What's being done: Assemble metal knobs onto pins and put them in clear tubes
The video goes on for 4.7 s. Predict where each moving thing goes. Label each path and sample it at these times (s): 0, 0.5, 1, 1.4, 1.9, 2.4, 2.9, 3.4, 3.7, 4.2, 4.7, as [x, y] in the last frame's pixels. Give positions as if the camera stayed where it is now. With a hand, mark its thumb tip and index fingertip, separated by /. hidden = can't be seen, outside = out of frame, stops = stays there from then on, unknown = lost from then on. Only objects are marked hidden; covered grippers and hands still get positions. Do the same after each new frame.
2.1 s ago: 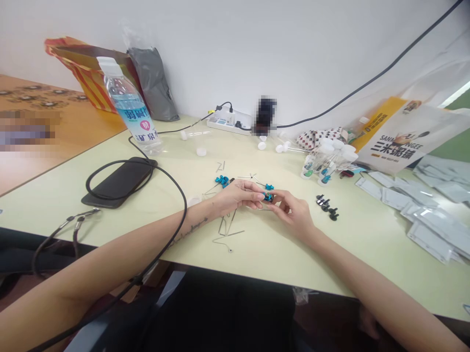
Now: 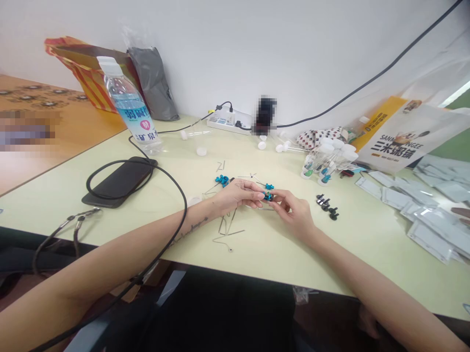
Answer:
blue and black metal knob on a pin: [269, 197] [269, 197] [269, 198] [270, 202] [271, 204] [269, 205] [270, 204] [269, 204] [270, 205] [268, 220] [263, 229]
left hand: [266, 197]/[265, 195] [265, 197]/[266, 196] [267, 197]/[266, 198] [274, 204]/[260, 216] [276, 208]/[268, 218] [276, 206]/[267, 218] [276, 206]/[263, 219] [277, 210]/[276, 221] [277, 212]/[277, 222] [270, 227]/[255, 231] [262, 236]/[251, 238]
right hand: [273, 204]/[271, 194] [273, 204]/[271, 195] [271, 205]/[269, 196] [272, 207]/[270, 201] [277, 209]/[271, 210] [272, 215]/[270, 209] [273, 212]/[268, 214] [279, 211]/[270, 213] [279, 209]/[271, 218] [282, 210]/[274, 214] [282, 238]/[264, 217]

